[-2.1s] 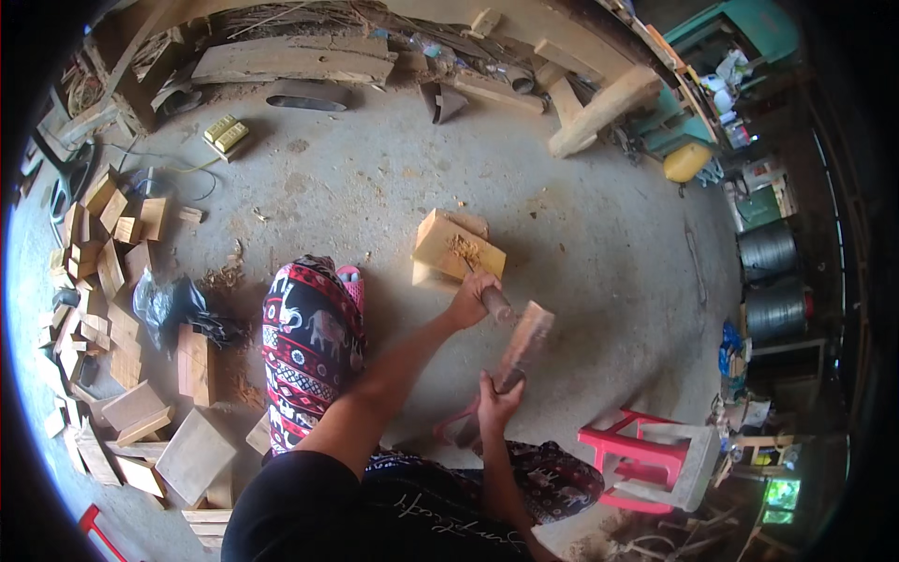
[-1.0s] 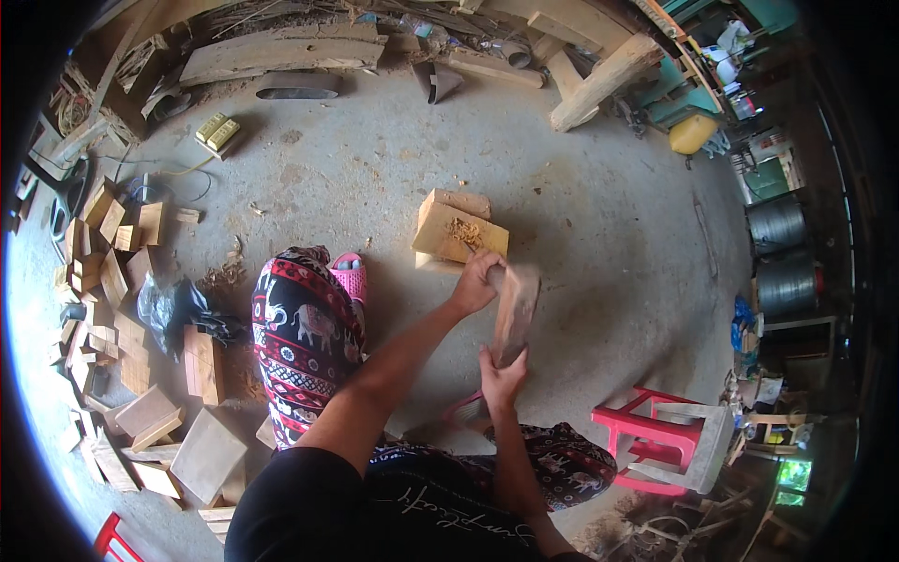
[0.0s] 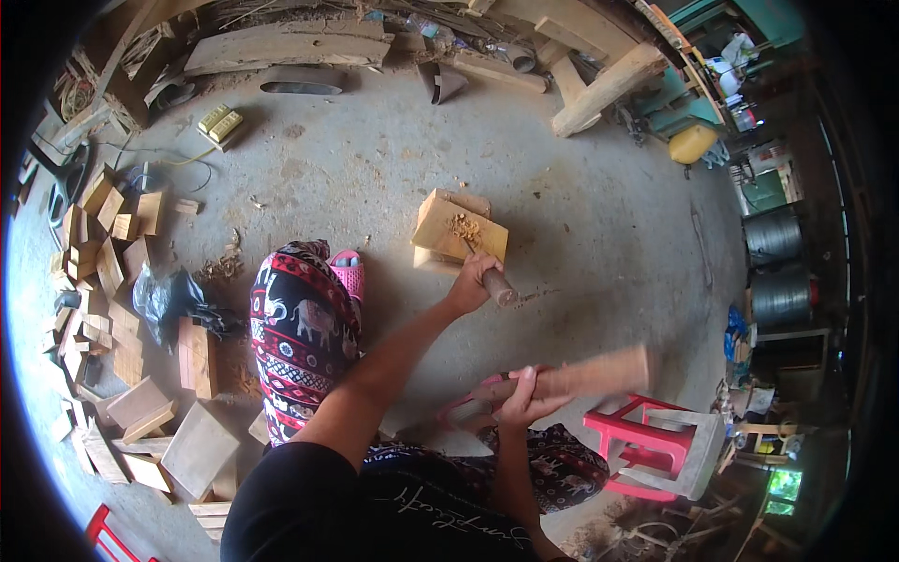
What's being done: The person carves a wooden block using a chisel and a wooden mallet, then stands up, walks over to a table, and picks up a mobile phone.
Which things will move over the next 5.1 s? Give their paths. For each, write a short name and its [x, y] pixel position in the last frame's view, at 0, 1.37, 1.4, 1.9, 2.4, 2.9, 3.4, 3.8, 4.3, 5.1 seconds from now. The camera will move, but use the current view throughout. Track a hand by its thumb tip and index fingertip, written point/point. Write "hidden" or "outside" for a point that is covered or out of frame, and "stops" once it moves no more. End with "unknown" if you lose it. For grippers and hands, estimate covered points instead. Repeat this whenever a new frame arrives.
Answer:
wood-handled chisel: [487, 273] [463, 235] [469, 240] [488, 276] [479, 284] [471, 288] [408, 226] [402, 264] [419, 245] [411, 269]
long wooden mallet: [565, 382] [516, 377] [520, 376] [541, 364] [539, 389] [493, 360] [495, 340] [504, 284] [470, 309] [475, 231]
left hand: [500, 285]/[498, 275] [487, 237]/[475, 238] [490, 242]/[478, 243] [503, 287]/[496, 276] [499, 296]/[489, 282] [488, 298]/[480, 285] [409, 205]/[404, 211] [407, 241]/[400, 243] [436, 231]/[434, 231] [434, 268]/[423, 259]
right hand: [526, 374]/[560, 369] [499, 381]/[520, 374] [501, 381]/[523, 373] [501, 371]/[534, 365] [500, 376]/[542, 368] [468, 372]/[500, 367] [486, 336]/[497, 336] [500, 265]/[507, 270] [461, 292]/[472, 292] [496, 248]/[496, 241]

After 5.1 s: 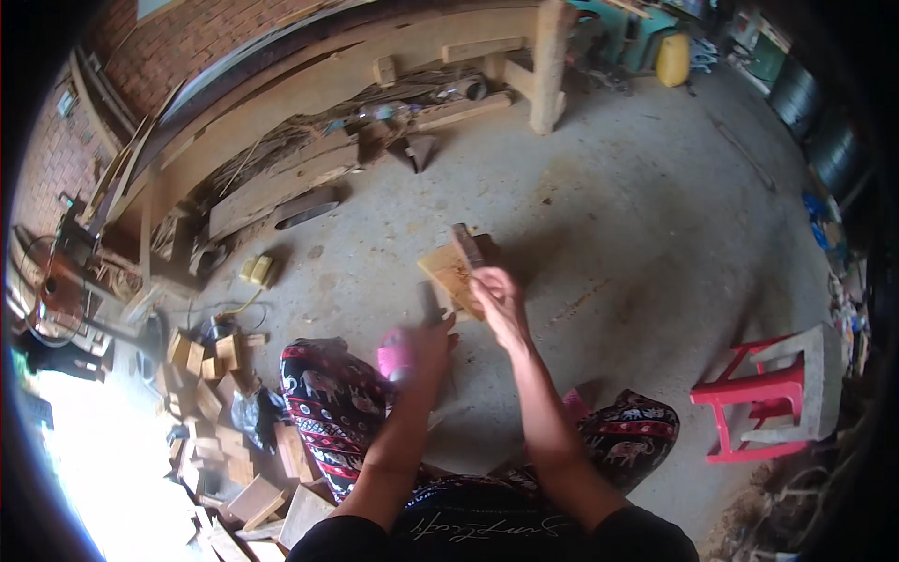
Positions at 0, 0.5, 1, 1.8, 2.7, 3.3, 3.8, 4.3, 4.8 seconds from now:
wood-handled chisel: [437, 326] [471, 339] [468, 338] [542, 318] [443, 284] [519, 277] [518, 274] [513, 282] [523, 297]
long wooden mallet: [478, 270] [489, 286] [489, 286] hidden [484, 285] [553, 300] [588, 322] [551, 326] [576, 324]
left hand: [454, 318]/[447, 313] [490, 321]/[484, 318] [484, 323]/[475, 319] [486, 328]/[527, 330] [457, 286]/[443, 280] [534, 281]/[532, 266] [531, 277]/[528, 264] [529, 287]/[526, 275] [543, 301]/[536, 293]

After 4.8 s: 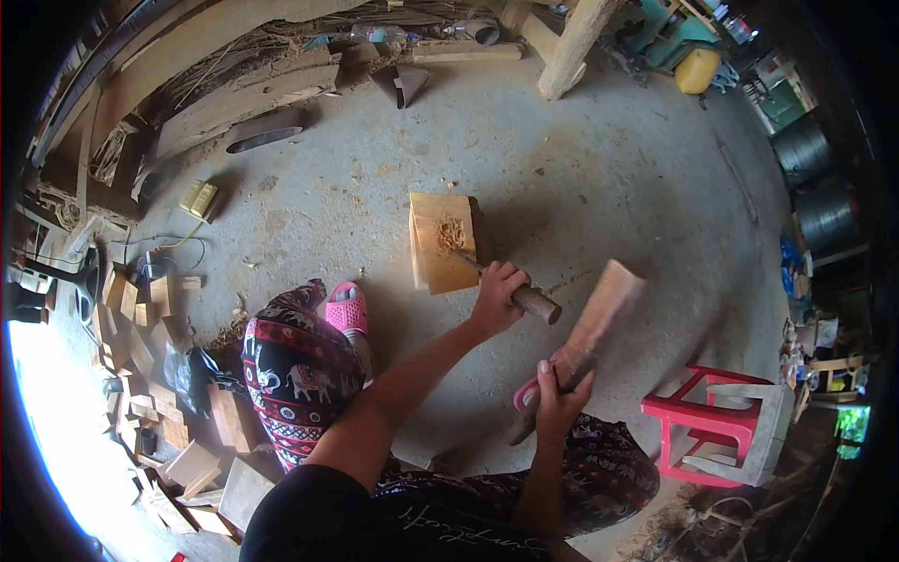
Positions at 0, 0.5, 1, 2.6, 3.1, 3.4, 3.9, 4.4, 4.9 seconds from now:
wood-handled chisel: [508, 285] [504, 276] [493, 278] [506, 283] [496, 273] [498, 277] [501, 270] [501, 278] [491, 252]
long wooden mallet: [580, 348] [609, 395] [529, 355] [603, 417] [535, 354] [576, 369] [571, 358] [599, 363] [523, 353]
left hand: [530, 293]/[526, 285] [527, 279]/[514, 273] [515, 294]/[513, 283] [519, 291]/[520, 281] [514, 282]/[512, 271] [511, 287]/[515, 275] [519, 285]/[518, 271] [515, 290]/[515, 279] [518, 268]/[508, 259]
right hand: [543, 368]/[586, 352] [547, 371]/[584, 360] [500, 371]/[525, 356] [548, 387]/[575, 375] [516, 371]/[541, 365] [561, 388]/[543, 365] [557, 384]/[547, 369] [528, 385]/[529, 388] [498, 366]/[501, 371]

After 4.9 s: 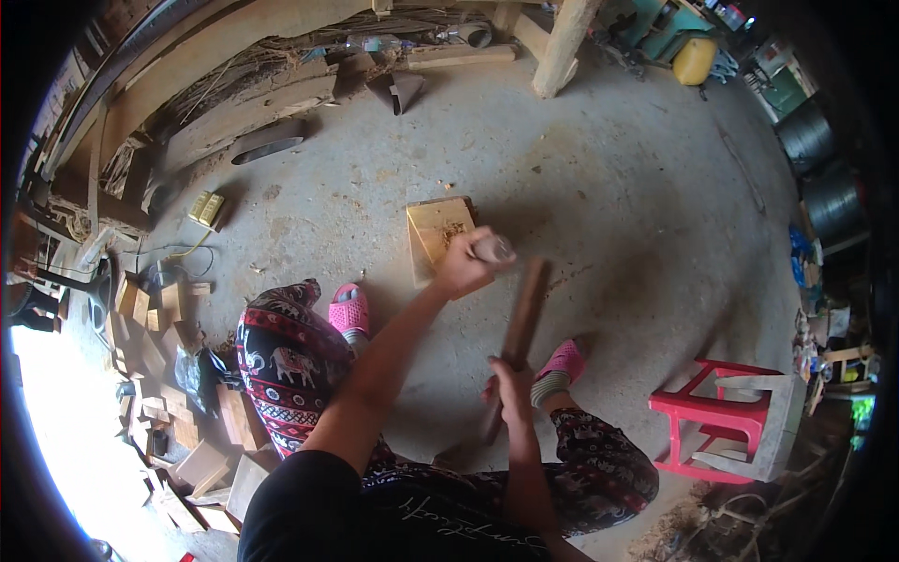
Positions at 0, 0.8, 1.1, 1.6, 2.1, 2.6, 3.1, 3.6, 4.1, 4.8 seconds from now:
wood-handled chisel: [480, 247] [492, 263] [492, 272] [486, 277] [469, 269] [461, 251] [396, 216] [486, 257] [461, 262] [482, 250]
long wooden mallet: [515, 347] [600, 394] [588, 356] [551, 370] [508, 339] [503, 341] [476, 342] [563, 353] [514, 325] [581, 321]
left hand: [508, 262]/[498, 254] [506, 267]/[499, 257] [502, 277]/[500, 268] [495, 282]/[495, 274] [483, 275]/[487, 266] [484, 266]/[478, 254] [408, 204]/[404, 203] [492, 261]/[490, 245] [483, 270]/[480, 258] [498, 251]/[490, 241]
right hand: [493, 361]/[498, 367] [521, 368]/[542, 364] [516, 375]/[539, 370] [500, 373]/[522, 366] [475, 370]/[498, 360] [478, 360]/[491, 354] [460, 372]/[472, 364] [512, 362]/[543, 354] [488, 362]/[514, 351] [539, 352]/[571, 339]

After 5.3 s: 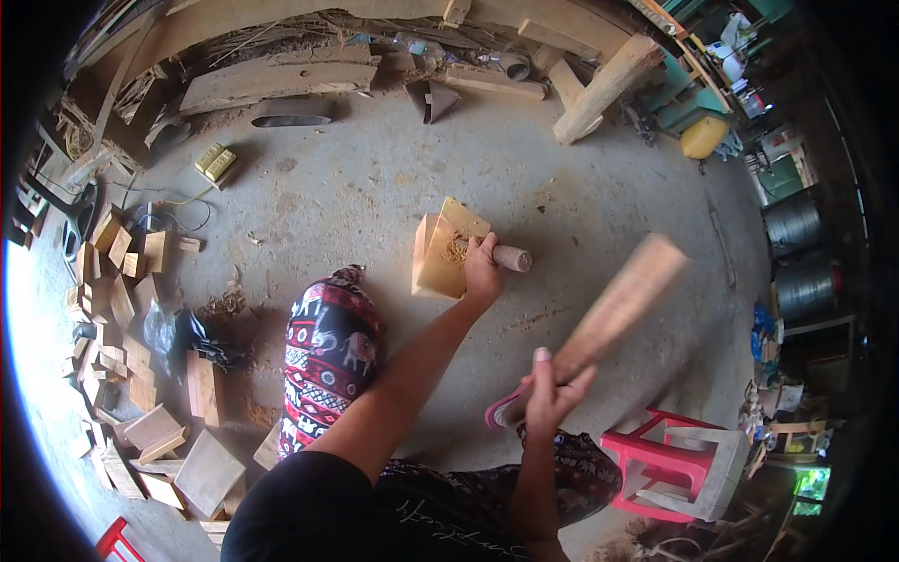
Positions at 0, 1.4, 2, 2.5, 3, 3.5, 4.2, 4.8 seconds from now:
wood-handled chisel: [490, 251] [480, 264] [500, 276] [494, 268] [491, 269] [446, 202] [461, 252] [490, 283]
long wooden mallet: [597, 330] [587, 354] [543, 355] [596, 352] [570, 374] [526, 360] [526, 352] [555, 356]
left hand: [504, 261]/[500, 248] [500, 271]/[492, 261] [510, 281]/[509, 270] [508, 273]/[502, 264] [501, 277]/[501, 264] [468, 200]/[454, 199] [489, 268]/[479, 258] [501, 287]/[503, 280]
right hand: [537, 359]/[564, 352] [543, 368]/[568, 357] [516, 376]/[536, 373] [529, 375]/[556, 368] [515, 379]/[551, 373] [508, 366]/[515, 370] [503, 364]/[513, 365] [528, 371]/[540, 366]

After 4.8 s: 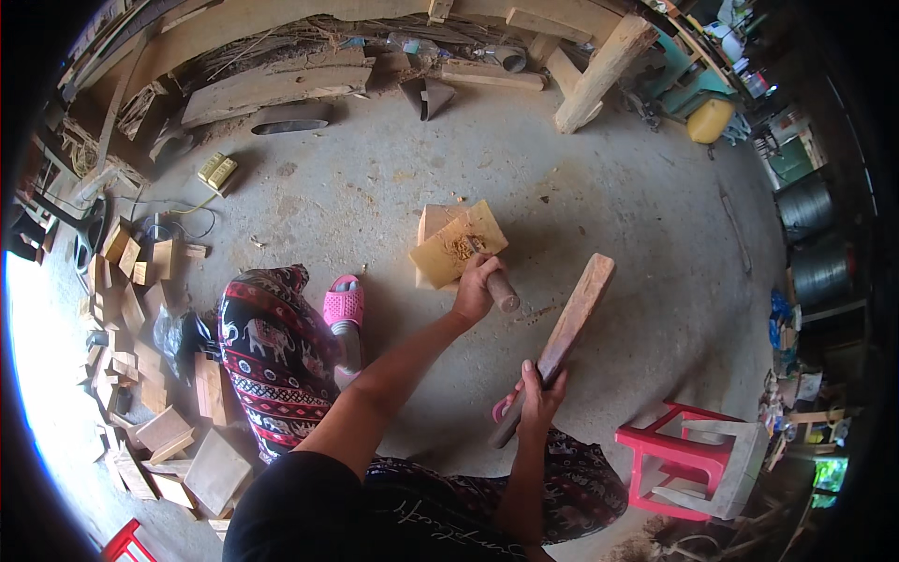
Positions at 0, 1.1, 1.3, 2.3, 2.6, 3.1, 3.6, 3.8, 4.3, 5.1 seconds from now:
wood-handled chisel: [489, 274] [490, 268] [487, 251] [499, 273] [491, 275] [483, 283] [476, 281] [477, 283] [483, 264] [492, 296]
long wooden mallet: [556, 347] [589, 381] [537, 341] [549, 348] [526, 346] [563, 384] [498, 351] [541, 364] [559, 360] [597, 383]
left hand: [501, 278]/[502, 271] [509, 275]/[503, 265] [503, 257]/[497, 246] [511, 275]/[506, 264] [507, 276]/[502, 271] [486, 273]/[492, 277] [478, 272]/[484, 277] [483, 280]/[487, 283] [501, 277]/[494, 264] [512, 302]/[502, 294]
right hand: [528, 363]/[542, 358] [528, 379]/[568, 376] [498, 366]/[525, 357] [511, 374]/[537, 368] [504, 372]/[530, 368] [496, 382]/[525, 373] [478, 381]/[501, 374] [497, 381]/[529, 373] [514, 379]/[540, 371] [531, 386]/[553, 383]

